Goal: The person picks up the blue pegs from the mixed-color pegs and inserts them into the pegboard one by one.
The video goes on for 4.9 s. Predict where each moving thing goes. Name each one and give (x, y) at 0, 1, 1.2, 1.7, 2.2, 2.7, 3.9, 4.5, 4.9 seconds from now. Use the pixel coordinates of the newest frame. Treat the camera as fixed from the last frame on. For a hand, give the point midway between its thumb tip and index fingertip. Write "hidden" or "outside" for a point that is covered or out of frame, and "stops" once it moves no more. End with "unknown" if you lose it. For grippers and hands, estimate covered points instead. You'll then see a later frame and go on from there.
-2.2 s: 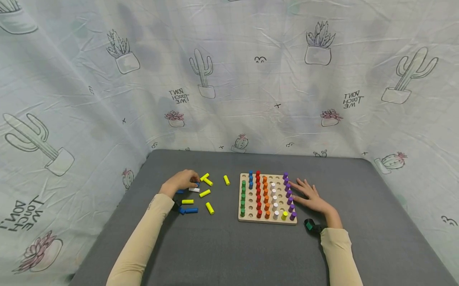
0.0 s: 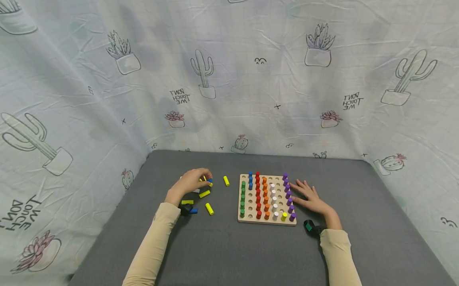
blue cylindrical peg: (209, 180) (221, 180) (224, 181) (230, 179) (237, 181) (244, 183) (249, 191) stops
left hand: (208, 184) (219, 183) (222, 184) (229, 183) (237, 183) (244, 186) (249, 193) stops

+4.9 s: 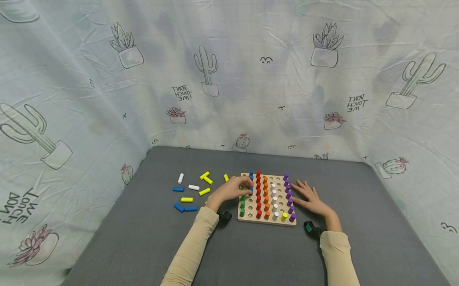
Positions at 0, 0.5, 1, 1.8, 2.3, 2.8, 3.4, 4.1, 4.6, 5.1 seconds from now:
left hand: (251, 191) (248, 190) (239, 188) (224, 190) (213, 191) (205, 196) (199, 203) (196, 210) stops

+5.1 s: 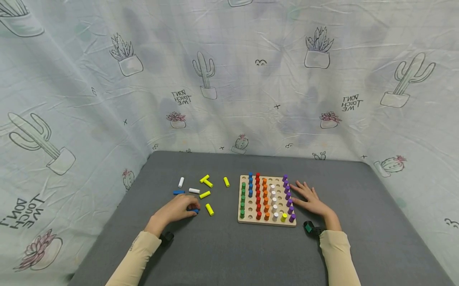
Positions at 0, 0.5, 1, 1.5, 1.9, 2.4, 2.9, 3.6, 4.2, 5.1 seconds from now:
blue cylindrical peg: (196, 211) (203, 207) (209, 204) (216, 200) (221, 197) (227, 195) (234, 193) (244, 191) (250, 194) (251, 198)
left hand: (196, 214) (202, 211) (208, 207) (215, 204) (220, 200) (226, 198) (232, 196) (243, 194) (250, 198) (250, 202)

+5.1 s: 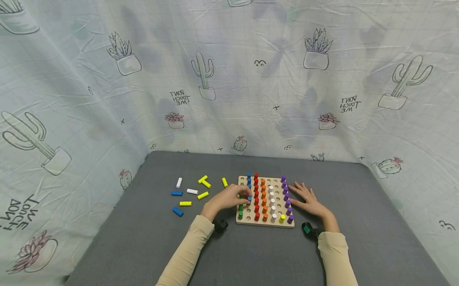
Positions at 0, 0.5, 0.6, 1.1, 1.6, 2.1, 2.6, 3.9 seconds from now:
left hand: (249, 202) (249, 202) (249, 202) (245, 200) (235, 199) (222, 199) (213, 200) (185, 198)

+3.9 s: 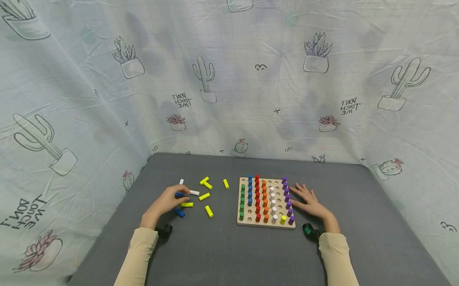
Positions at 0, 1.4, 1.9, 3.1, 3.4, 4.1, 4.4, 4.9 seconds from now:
blue cylindrical peg: (179, 195) (178, 193) (180, 194) (189, 191) (193, 190) (201, 188) (207, 187) (215, 187)
left hand: (186, 199) (179, 197) (179, 197) (188, 194) (191, 193) (201, 191) (205, 190) (214, 191)

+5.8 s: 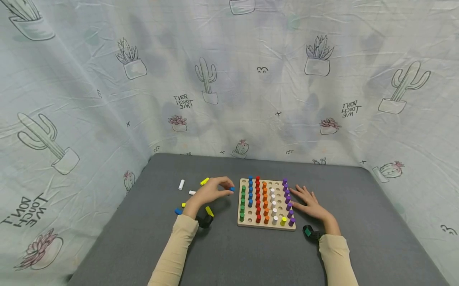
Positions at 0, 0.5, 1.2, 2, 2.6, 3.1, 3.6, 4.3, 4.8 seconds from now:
blue cylindrical peg: (232, 189) (240, 191) (250, 196) (251, 203) (252, 206) (251, 208) stops
left hand: (231, 192) (239, 194) (249, 200) (250, 206) (251, 210) (251, 212) (250, 212) (242, 206) (232, 205)

